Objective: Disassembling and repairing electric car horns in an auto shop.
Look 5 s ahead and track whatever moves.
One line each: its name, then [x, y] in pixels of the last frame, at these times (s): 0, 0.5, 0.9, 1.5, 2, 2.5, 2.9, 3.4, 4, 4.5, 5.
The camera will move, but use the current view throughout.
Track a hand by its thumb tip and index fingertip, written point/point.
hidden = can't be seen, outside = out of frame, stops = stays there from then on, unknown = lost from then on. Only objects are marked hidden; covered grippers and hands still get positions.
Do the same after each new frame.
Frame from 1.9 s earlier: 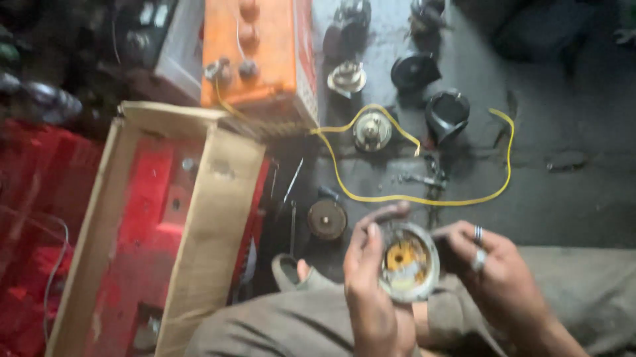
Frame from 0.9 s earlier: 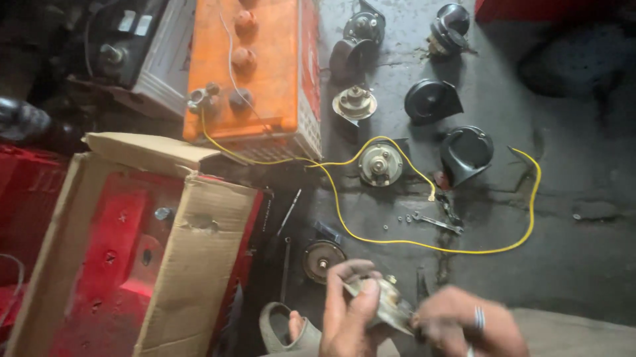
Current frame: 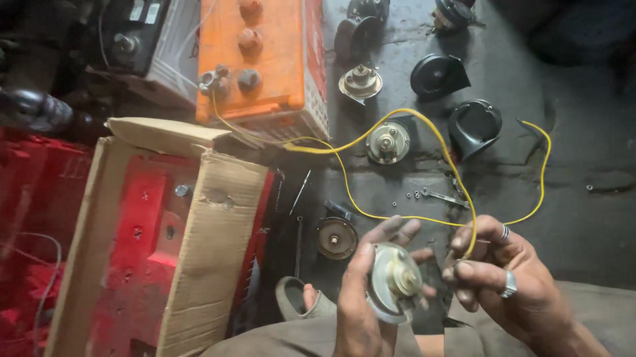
open round metal horn body: [394, 282] [388, 276] [387, 282] [394, 299] [397, 304] [401, 308] [396, 310] [388, 303] [385, 286] [446, 297] [461, 315]
short yellow wire with connector: [417, 115] [447, 137] [503, 166] [526, 184] [580, 201] [566, 217] [556, 192] [526, 206] [507, 185] [540, 162] [492, 172]
long yellow wire: [388, 217] [388, 217] [388, 217] [388, 217] [388, 217] [388, 217] [388, 217] [388, 217] [399, 225] [374, 245] [398, 250]
left hand: [360, 246]/[397, 220] [377, 275]/[364, 241] [362, 267]/[358, 243] [364, 270]/[368, 252] [367, 272]/[371, 256] [375, 270]/[380, 256] [372, 278]/[373, 264] [373, 274]/[372, 255] [357, 264]/[367, 249] [376, 273]/[432, 253] [448, 304]/[454, 277]
right hand: [465, 265]/[460, 248] [441, 292]/[452, 278] [434, 304]/[454, 289] [436, 334]/[449, 323] [439, 341]/[444, 338] [440, 348]/[442, 336] [442, 328]/[438, 314] [468, 262]/[451, 247] [539, 133]/[541, 127] [546, 299]/[540, 284] [536, 293]/[520, 272]

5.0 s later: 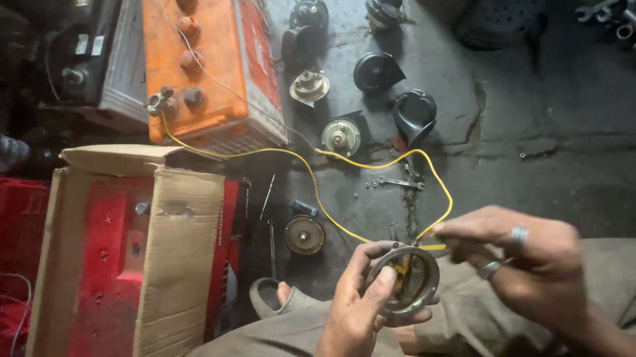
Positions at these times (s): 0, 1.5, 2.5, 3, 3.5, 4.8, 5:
open round metal horn body: [403, 281] [416, 314] [417, 317] [414, 319] [418, 321] [424, 326] [419, 322]
short yellow wire with connector: [419, 152] [431, 169] [431, 178] [428, 182] [427, 180] [434, 174] [436, 174]
long yellow wire: [348, 232] [391, 211] [396, 212] [398, 213] [392, 214] [397, 216] [389, 218]
left hand: [387, 272]/[399, 250] [415, 312]/[412, 281] [414, 316]/[414, 290] [410, 314]/[389, 287] [415, 315]/[389, 288] [423, 312]/[397, 292] [413, 317]/[395, 290]
right hand: [459, 251]/[442, 234] [476, 276]/[453, 263] [475, 285]/[449, 262] [483, 275]/[457, 260] [486, 277]/[455, 260] [500, 295]/[474, 283] [531, 244]/[494, 217]

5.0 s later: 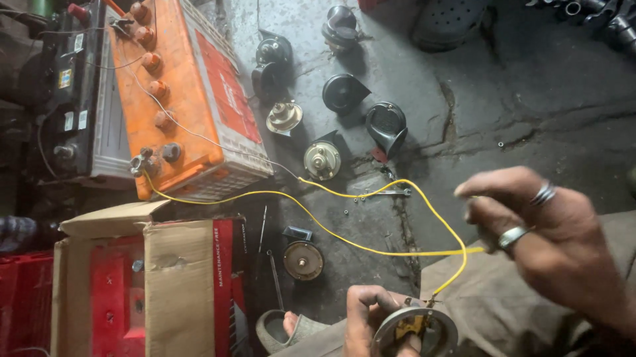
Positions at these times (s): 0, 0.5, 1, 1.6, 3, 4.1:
open round metal horn body: [415, 334] [404, 331] [422, 348] [414, 343] [377, 332] [366, 228]
short yellow wire with connector: [407, 181] [402, 173] [453, 100] [411, 172] [372, 173] [342, 145]
long yellow wire: [352, 243] [352, 253] [332, 249] [334, 267] [344, 252] [329, 259]
left hand: [409, 330]/[387, 305] [407, 327]/[374, 303] [410, 334]/[388, 322] [416, 326]/[396, 334] [374, 330]/[345, 308] [369, 228]/[354, 213]
right hand: [502, 241]/[461, 221] [426, 300]/[421, 295] [488, 211]/[484, 215] [417, 311]/[424, 318] [429, 298]/[414, 286] [391, 208]/[379, 200]

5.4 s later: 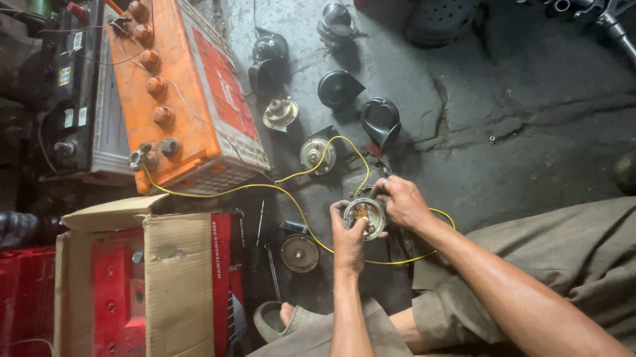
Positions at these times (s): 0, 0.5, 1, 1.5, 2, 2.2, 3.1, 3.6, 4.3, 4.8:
open round metal horn body: [365, 218] [365, 219] [364, 218] [365, 218] [366, 216] [367, 218] [368, 218] [355, 218] [139, 306] [88, 345]
short yellow wire with connector: [342, 137] [343, 137] [343, 136] [343, 137] [342, 134] [343, 136] [344, 136] [322, 145] [59, 270] hidden
long yellow wire: [328, 249] [330, 248] [329, 247] [329, 248] [330, 246] [330, 248] [331, 249] [302, 281] outside outside
left hand: [367, 217]/[352, 203] [367, 218]/[352, 204] [366, 218]/[353, 204] [367, 218]/[353, 203] [368, 217]/[354, 202] [369, 218]/[355, 203] [369, 217]/[355, 203] [353, 220]/[351, 196] [67, 336]/[128, 266] outside/[92, 305]
right hand: [386, 196]/[376, 191] [384, 193]/[376, 189] [384, 195]/[377, 191] [382, 193]/[378, 190] [381, 193]/[377, 188] [382, 195]/[378, 191] [382, 195]/[378, 190] [395, 183]/[399, 169] [299, 271]/[290, 256] [294, 264]/[287, 257]

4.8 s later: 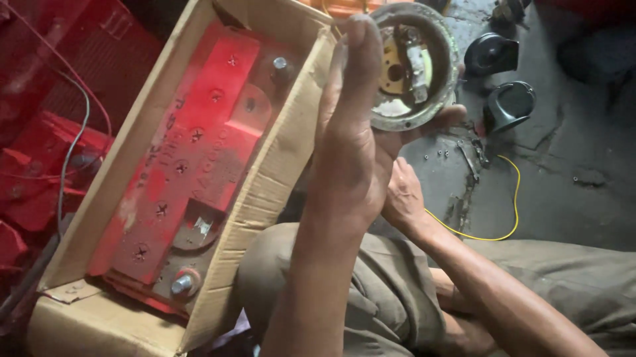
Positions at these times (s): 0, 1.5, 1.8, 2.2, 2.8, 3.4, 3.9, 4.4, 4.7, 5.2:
open round metal horn body: [405, 67] [395, 88] [392, 94] [403, 89] [393, 97] [392, 100] [390, 104] [395, 100] [404, 105] [406, 161]
short yellow wire with connector: hidden outside outside [385, 7] outside outside [401, 5] outside outside [428, 102]
thin metal diaphragm disc: hidden [380, 183] [375, 194] [379, 192] [412, 192] [411, 191] [418, 186] [419, 181] [445, 192] [472, 216]
tan paper gasket ring: hidden hidden [366, 188] [371, 190] [385, 197] [398, 203] [404, 202] [401, 193] [416, 198] [435, 224]
left hand: [356, 41]/[403, 38] [367, 46]/[396, 43] [371, 53]/[401, 56] [380, 51]/[406, 56] [386, 56]/[408, 64] [390, 65]/[404, 65] [387, 72]/[401, 69] [380, 62]/[409, 67] [396, 67]/[416, 71] [413, 129]/[417, 137]
right hand: [371, 183]/[370, 172] [391, 193]/[382, 169] [388, 193]/[381, 172] [392, 197]/[384, 180] [420, 199]/[412, 183] [424, 201]/[413, 190] [432, 190]/[431, 172] [429, 183]/[425, 176] [452, 194]/[445, 183] [474, 215]/[463, 202]

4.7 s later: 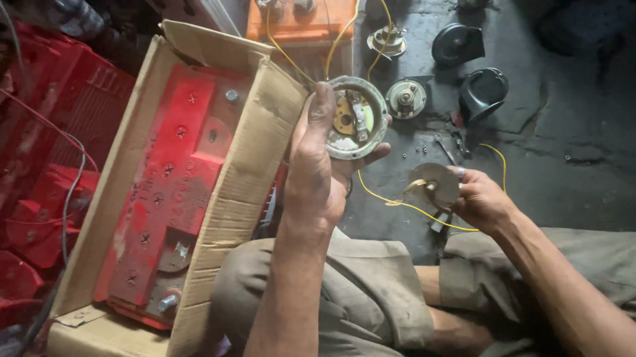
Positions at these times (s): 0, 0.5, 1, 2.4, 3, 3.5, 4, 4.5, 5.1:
open round metal horn body: [350, 117] [385, 162] [378, 187] [360, 182] stops
short yellow wire with connector: [355, 14] [401, 100] [376, 112] [376, 107] stops
thin metal diaphragm disc: [433, 185] [456, 208] [457, 210] [494, 175] [457, 163] [452, 168] [463, 161] [464, 155] [467, 158]
tan paper gasket ring: [411, 193] [430, 218] [401, 230] stops
left hand: [316, 92]/[347, 87] [379, 133]/[387, 139] [381, 168]/[385, 170] [479, 167]/[477, 156] [450, 155]/[447, 151] [445, 169]/[449, 162] [452, 167]/[456, 158] [463, 153]/[462, 145] [460, 161]/[460, 153]
right hand: [440, 187]/[432, 176] [458, 207]/[446, 195] [465, 210]/[464, 202] [507, 173]/[498, 171] [467, 162]/[461, 161] [454, 168]/[451, 170] [470, 162]/[463, 153] [468, 172]/[468, 136] [475, 171]/[470, 139]

